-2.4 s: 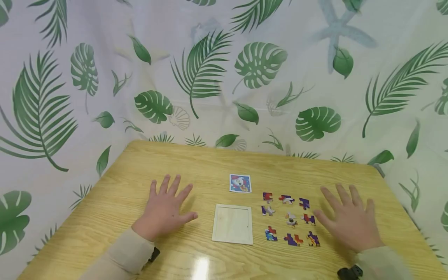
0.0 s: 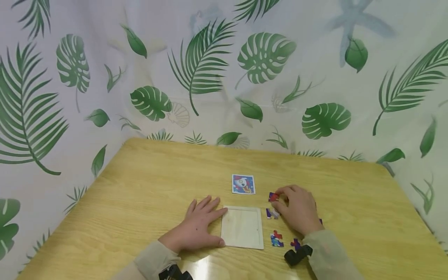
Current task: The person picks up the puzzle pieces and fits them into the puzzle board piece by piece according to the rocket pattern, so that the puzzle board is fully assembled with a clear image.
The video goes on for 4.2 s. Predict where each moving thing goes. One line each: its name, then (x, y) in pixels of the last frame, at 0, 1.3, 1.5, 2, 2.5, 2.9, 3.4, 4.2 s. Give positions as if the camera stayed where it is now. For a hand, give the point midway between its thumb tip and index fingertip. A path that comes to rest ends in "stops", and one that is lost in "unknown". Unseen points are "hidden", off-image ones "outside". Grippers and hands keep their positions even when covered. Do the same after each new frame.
red and purple corner puzzle piece: (274, 198) (232, 219) (233, 219) (232, 217) (230, 214) stops
right hand: (276, 193) (241, 207) (241, 208) (240, 219) (238, 217) (239, 216) (241, 215) (247, 210)

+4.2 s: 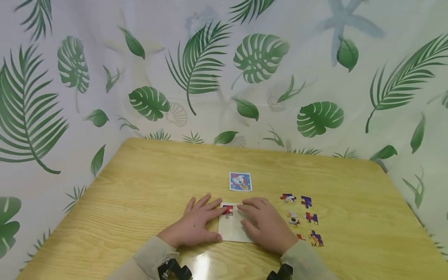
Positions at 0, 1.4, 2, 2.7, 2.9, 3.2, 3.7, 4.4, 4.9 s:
red, white and purple edge puzzle piece: (288, 198) (288, 198) (287, 198) (275, 198) (265, 201) (246, 208) (239, 211) stops
right hand: (244, 207) (292, 189) (292, 192) (280, 193) (270, 196) (254, 202) (247, 204) stops

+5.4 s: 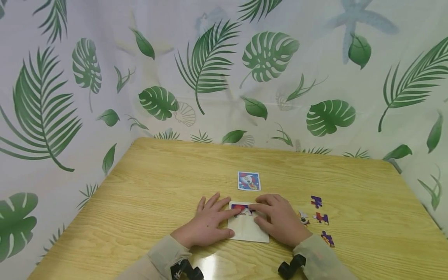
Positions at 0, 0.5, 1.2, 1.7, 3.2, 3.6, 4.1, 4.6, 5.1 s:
dark purple corner puzzle piece: (316, 201) (316, 201) (316, 201) (316, 199) (301, 199) (282, 203) (259, 213) stops
right hand: (255, 206) (272, 198) (313, 194) (312, 193) (298, 194) (281, 199) (261, 207) stops

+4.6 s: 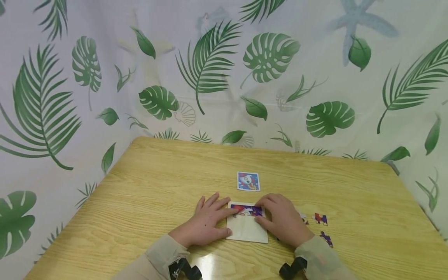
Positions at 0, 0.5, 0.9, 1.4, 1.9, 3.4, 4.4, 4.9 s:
white and purple edge puzzle piece: (277, 210) (277, 210) (277, 210) (277, 210) (277, 210) (271, 209) (235, 219) (235, 219)
right hand: (258, 206) (259, 207) (259, 207) (262, 206) (280, 202) (275, 206) (244, 214) (244, 214)

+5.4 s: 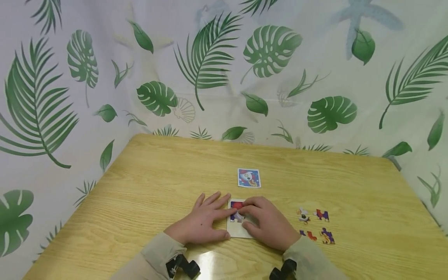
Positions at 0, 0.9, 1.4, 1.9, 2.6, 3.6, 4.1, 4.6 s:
white puzzle piece with black spot: (304, 215) (304, 215) (304, 215) (304, 215) (304, 215) (283, 216) (257, 218) (247, 216)
right hand: (246, 211) (272, 206) (300, 205) (305, 207) (304, 208) (285, 210) (262, 211) (254, 210)

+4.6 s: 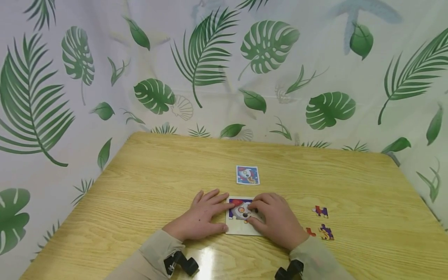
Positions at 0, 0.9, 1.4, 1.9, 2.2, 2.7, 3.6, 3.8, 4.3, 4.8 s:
red, orange and purple edge puzzle piece: (321, 212) (321, 212) (321, 212) (321, 212) (321, 212) (321, 212) (320, 208) (313, 207) (281, 210) (259, 213)
left hand: (238, 208) (244, 216) stops
right hand: (252, 208) (252, 207) (263, 203) (279, 199) (296, 198) (317, 202) (317, 202) (312, 202) (283, 204) (264, 208)

